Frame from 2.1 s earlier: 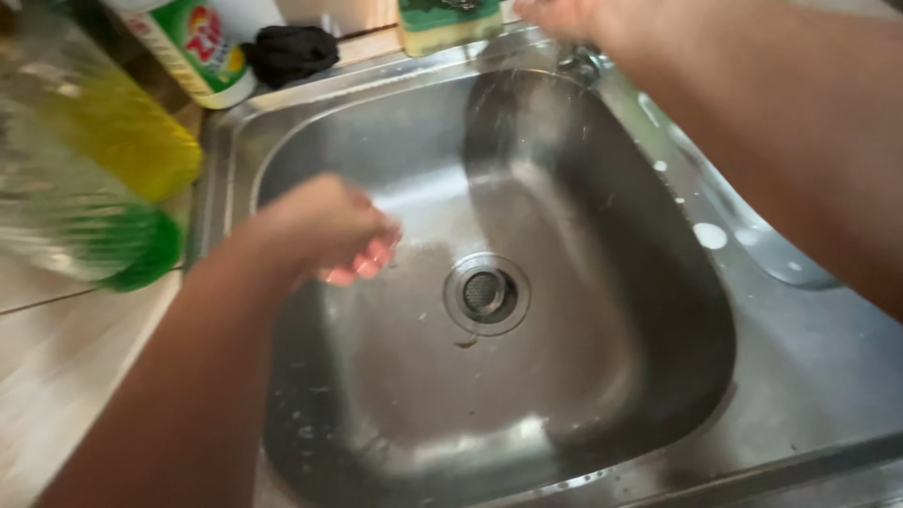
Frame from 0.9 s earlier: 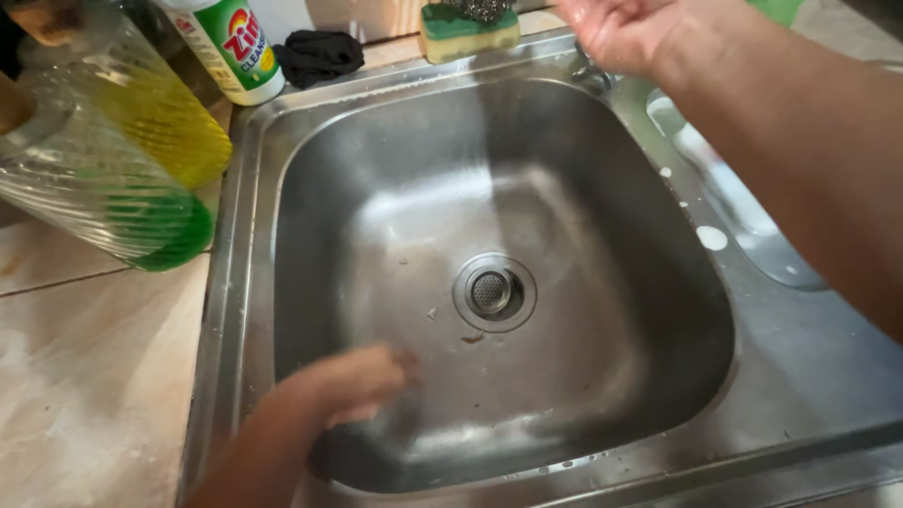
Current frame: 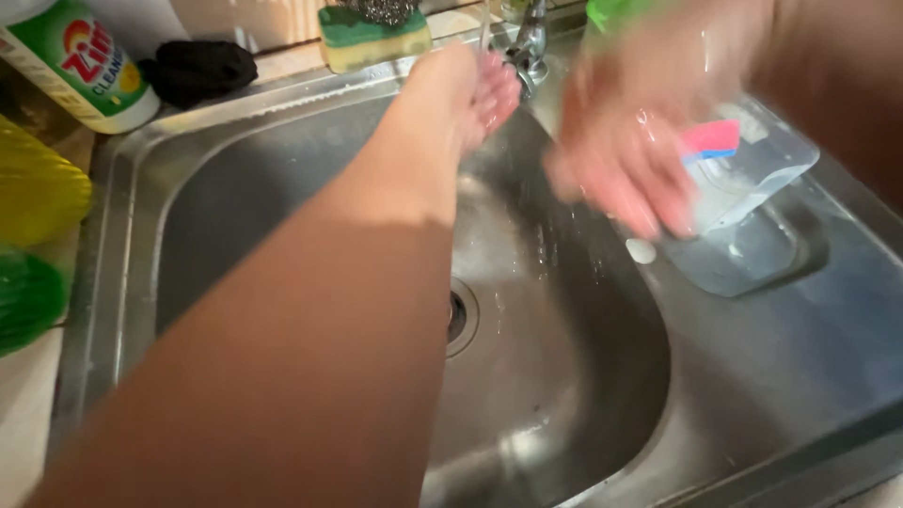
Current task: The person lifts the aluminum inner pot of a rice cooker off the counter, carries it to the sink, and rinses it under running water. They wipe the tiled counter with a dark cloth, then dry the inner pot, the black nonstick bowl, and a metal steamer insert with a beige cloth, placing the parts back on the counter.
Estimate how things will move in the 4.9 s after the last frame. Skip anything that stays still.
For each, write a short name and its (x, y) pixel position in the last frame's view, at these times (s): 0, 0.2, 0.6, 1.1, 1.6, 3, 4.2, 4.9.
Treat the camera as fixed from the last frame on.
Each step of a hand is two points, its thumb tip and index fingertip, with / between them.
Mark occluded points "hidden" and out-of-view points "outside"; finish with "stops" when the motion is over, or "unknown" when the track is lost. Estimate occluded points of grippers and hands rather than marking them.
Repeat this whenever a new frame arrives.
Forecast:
chrome faucet handle: (525, 71) (525, 71) (532, 62) (537, 56) (582, 13) hidden hidden hidden
left hand: (477, 59)/(493, 61) (480, 23)/(487, 31) (463, 93)/(464, 105) (493, 109)/(480, 94) (480, 157)/(518, 165) outside unknown
right hand: (571, 161)/(624, 186) (559, 187)/(575, 199) (497, 86)/(497, 81) (530, 89)/(527, 68) (449, 202)/(437, 185) (25, 381)/(39, 285) unknown

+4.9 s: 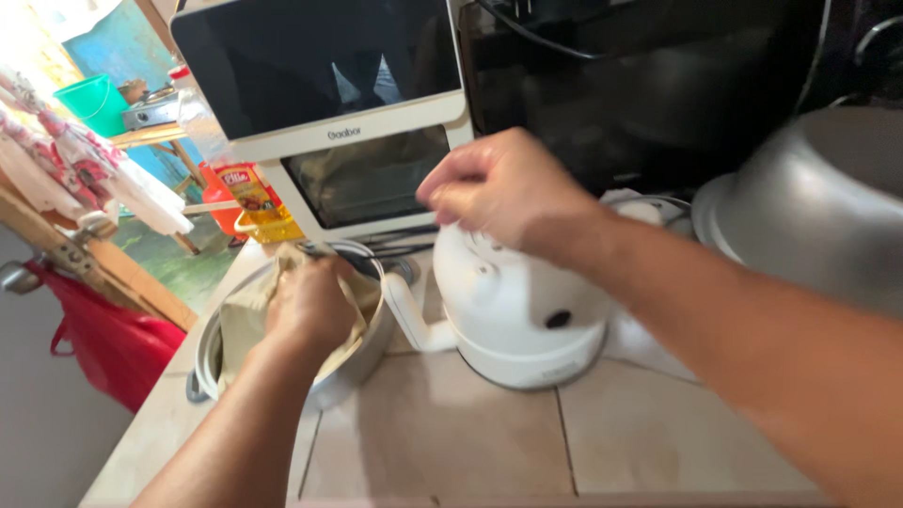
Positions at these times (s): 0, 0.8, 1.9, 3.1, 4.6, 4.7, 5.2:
beige cloth: (275, 313) (326, 363) (325, 198) (290, 169) outside outside outside
perforated aluminum steamer insert with handles: (293, 339) (293, 339) (245, 370) (255, 330) hidden hidden hidden
left hand: (337, 301)/(348, 274) (345, 328)/(329, 334) (353, 395)/(355, 397) (359, 358)/(368, 361) (726, 252)/(698, 231) (702, 246)/(681, 236) (682, 243)/(675, 251)
right hand: (441, 200)/(428, 200) (378, 241)/(380, 240) (376, 189)/(373, 174) (395, 77)/(361, 92) outside outside outside

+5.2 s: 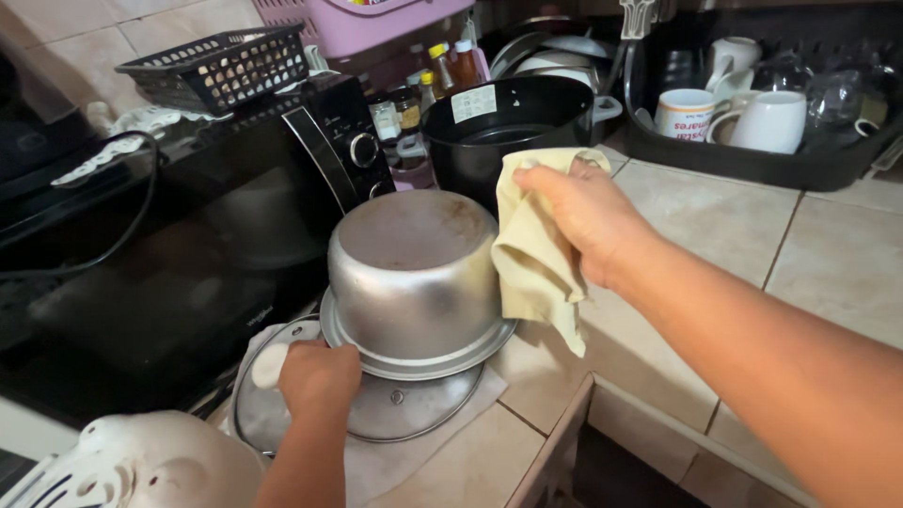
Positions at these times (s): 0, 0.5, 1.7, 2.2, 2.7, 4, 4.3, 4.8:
beige cloth: (540, 243) (527, 292) (734, 168) (564, 153) (597, 246) (757, 274) outside outside
aluminum inner pot: (419, 282) (422, 285) (483, 263) (514, 268) (548, 313) (647, 303) (746, 237) (846, 203)
left hand: (344, 359)/(345, 367) (351, 343)/(354, 363) (349, 226)/(391, 243) (393, 187)/(444, 204) (455, 147)/(510, 171) (708, 58)/(690, 157) (848, 26)/(770, 146) outside/(856, 134)
right hand: (525, 174)/(516, 177) (490, 244)/(499, 236) (684, 98)/(682, 113) (567, 78)/(574, 41) (581, 139)/(523, 112) (722, 111)/(709, 75) (868, 54)/(829, 78) (895, 50)/(860, 65)

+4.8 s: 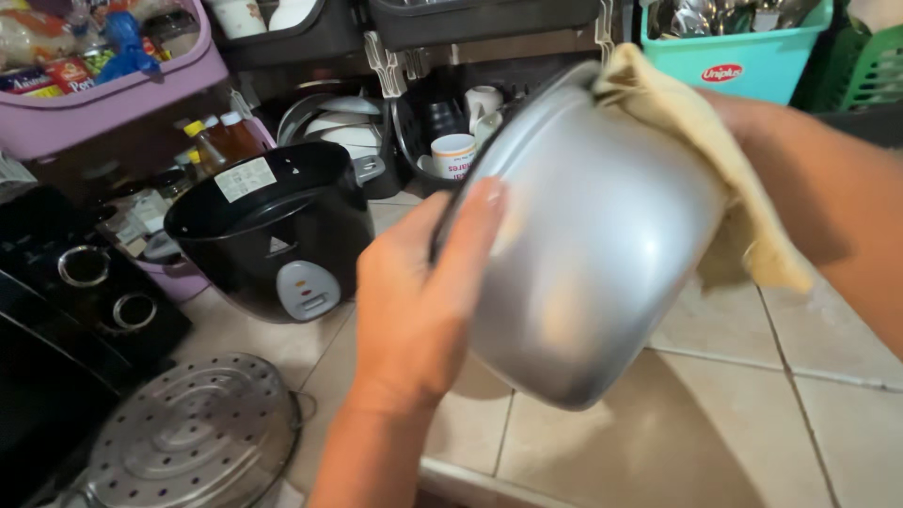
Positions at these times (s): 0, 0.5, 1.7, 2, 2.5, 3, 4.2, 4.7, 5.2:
beige cloth: (713, 162) (579, 251) (503, 282) (554, 185) (648, 269) (600, 185) (527, 222) (536, 223) (652, 319)
aluminum inner pot: (586, 240) (538, 285) (457, 315) (469, 238) (471, 242) (475, 228) (448, 237) (458, 251) (477, 227)
left hand: (487, 182)/(495, 236) (454, 134)/(476, 201) (370, 152)/(414, 224) (362, 145)/(418, 194) (298, 195)/(367, 210) (402, 181)/(411, 215) (345, 157)/(379, 242) (374, 149)/(395, 241) (287, 170)/(365, 182)
right hand: (549, 121)/(535, 134) (512, 129)/(518, 118) (429, 191)/(442, 152) (484, 128)/(483, 156) (543, 120)/(533, 140) (523, 98)/(493, 102) (457, 123)/(447, 119) (468, 117)/(484, 114) (551, 108)/(546, 130)

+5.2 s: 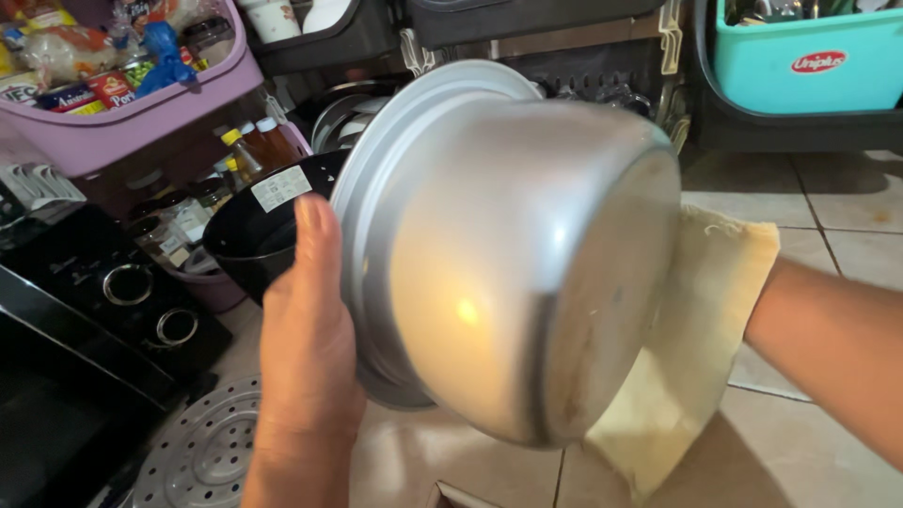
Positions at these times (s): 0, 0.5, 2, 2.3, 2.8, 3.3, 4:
beige cloth: (694, 339) (637, 216) (522, 285) (548, 184) (525, 290) (570, 187) (719, 140)
aluminum inner pot: (511, 257) (513, 255) (489, 270) (486, 280) (506, 276) (504, 278) (552, 265)
left hand: (310, 206)/(390, 208) (431, 134)/(470, 215) (329, 197)/(412, 238) (330, 181)/(398, 247) (341, 179)/(432, 206) (374, 172)/(449, 218) (334, 220)/(421, 215)
right hand: (583, 113)/(577, 135) (547, 96)/(540, 108) (441, 296)/(417, 291) (511, 131)/(468, 146) (440, 290)/(413, 179) (499, 132)/(481, 89) (580, 96)/(564, 92)

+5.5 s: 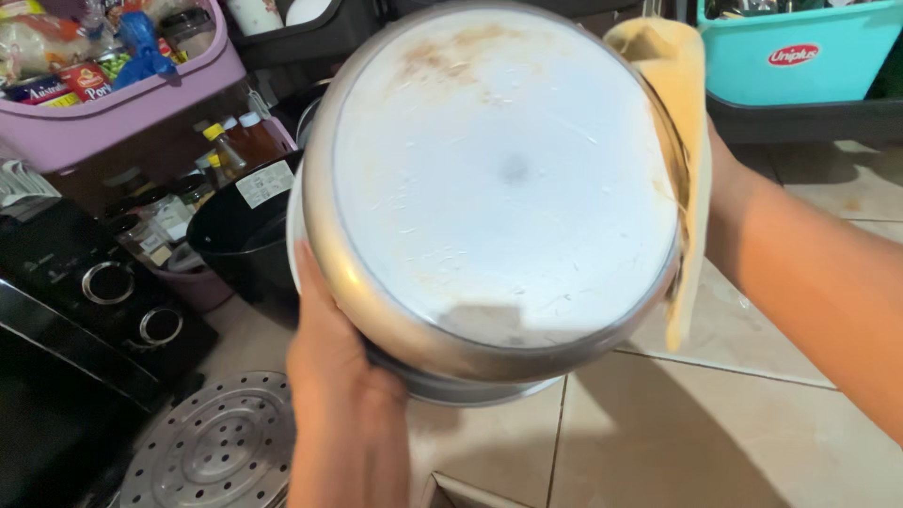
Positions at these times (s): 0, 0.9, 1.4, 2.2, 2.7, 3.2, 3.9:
beige cloth: (677, 141) (504, 276) (549, 300) (581, 278) (513, 291) (517, 241) (593, 202)
aluminum inner pot: (487, 205) (459, 292) (450, 282) (453, 291) (480, 310) (514, 333) (508, 294)
left hand: (298, 231)/(357, 236) (353, 308)/(412, 303) (329, 325)/(385, 308) (337, 320)/(388, 295) (419, 287)/(434, 272) (380, 254)/(451, 255) (336, 279)/(418, 272)
right hand: (636, 95)/(603, 92) (451, 275)/(403, 214) (544, 237)/(511, 194) (529, 196)/(524, 145) (442, 297)/(417, 245) (457, 195)/(486, 176) (497, 128)/(491, 174)

